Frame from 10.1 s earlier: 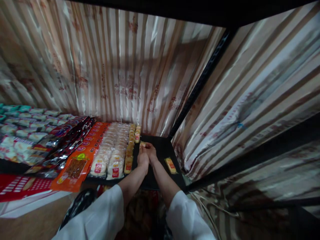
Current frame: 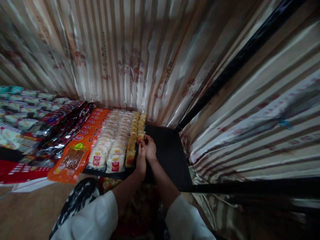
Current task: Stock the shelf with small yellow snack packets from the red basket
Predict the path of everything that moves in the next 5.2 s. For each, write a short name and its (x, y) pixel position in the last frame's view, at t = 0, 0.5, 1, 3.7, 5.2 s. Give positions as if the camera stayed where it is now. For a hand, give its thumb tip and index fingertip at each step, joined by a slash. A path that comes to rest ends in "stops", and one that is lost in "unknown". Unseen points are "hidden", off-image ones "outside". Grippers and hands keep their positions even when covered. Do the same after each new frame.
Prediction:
small yellow snack packet: hidden hidden hidden (134, 199) (140, 143)
left hand: (142, 149)/(140, 143) (140, 148)/(139, 141) (143, 151)/(142, 144) (128, 187)/(133, 182) (143, 154)/(141, 147)
right hand: (142, 141)/(143, 137) (141, 140)/(142, 137) (143, 144)/(144, 140) (135, 200)/(135, 193) (141, 147)/(142, 142)

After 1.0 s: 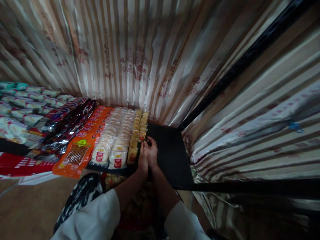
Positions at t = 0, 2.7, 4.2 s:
small yellow snack packet: hidden (136, 195) (143, 141)
left hand: (145, 148)/(144, 142) (130, 183)/(135, 179) (146, 151)/(144, 144)
right hand: (145, 142)/(147, 138) (137, 195)/(137, 189) (144, 144)/(144, 140)

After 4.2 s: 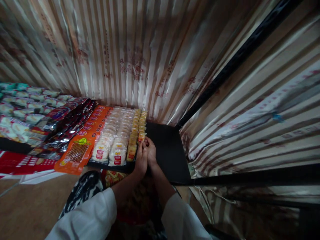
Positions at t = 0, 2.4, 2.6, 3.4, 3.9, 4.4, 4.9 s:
small yellow snack packet: hidden hidden hidden (134, 183) (147, 167) (144, 145) (141, 143)
left hand: (145, 149)/(143, 142) (118, 187)/(120, 181) (123, 185)/(125, 180) (131, 187)/(137, 171) (141, 181)/(144, 173) (147, 158)/(144, 150) (145, 156)/(143, 147)
right hand: (143, 142)/(143, 138) (123, 185)/(120, 181) (127, 184)/(123, 182) (135, 197)/(133, 188) (147, 174)/(148, 168) (144, 151)/(143, 147) (142, 148)/(143, 142)

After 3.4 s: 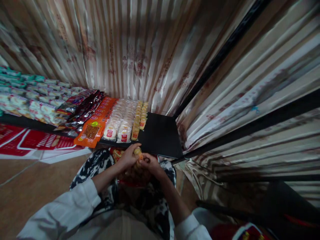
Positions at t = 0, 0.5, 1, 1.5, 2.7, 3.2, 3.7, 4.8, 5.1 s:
small yellow snack packet: (138, 154) (149, 143) (146, 128) (143, 127) stops
small yellow snack packet: hidden hidden hidden hidden hidden hidden hidden (145, 151) (148, 143)
left hand: (136, 156)/(141, 145) (144, 151)/(146, 146) (148, 137)/(146, 132) (147, 136)/(145, 130) unknown
right hand: (139, 162)/(138, 158) (148, 147)/(149, 144) (146, 133)/(145, 130) (144, 131)/(145, 126) (135, 157)/(132, 153) (132, 153)/(129, 150) (135, 158)/(132, 156) (147, 151)/(146, 150) (149, 144)/(149, 142)

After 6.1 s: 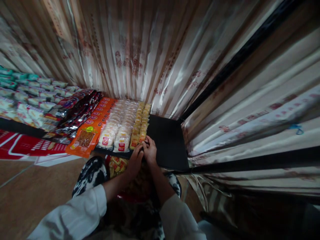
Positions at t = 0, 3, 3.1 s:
right hand: (144, 142)/(145, 136) (145, 168)/(148, 160) (146, 165)/(150, 156)

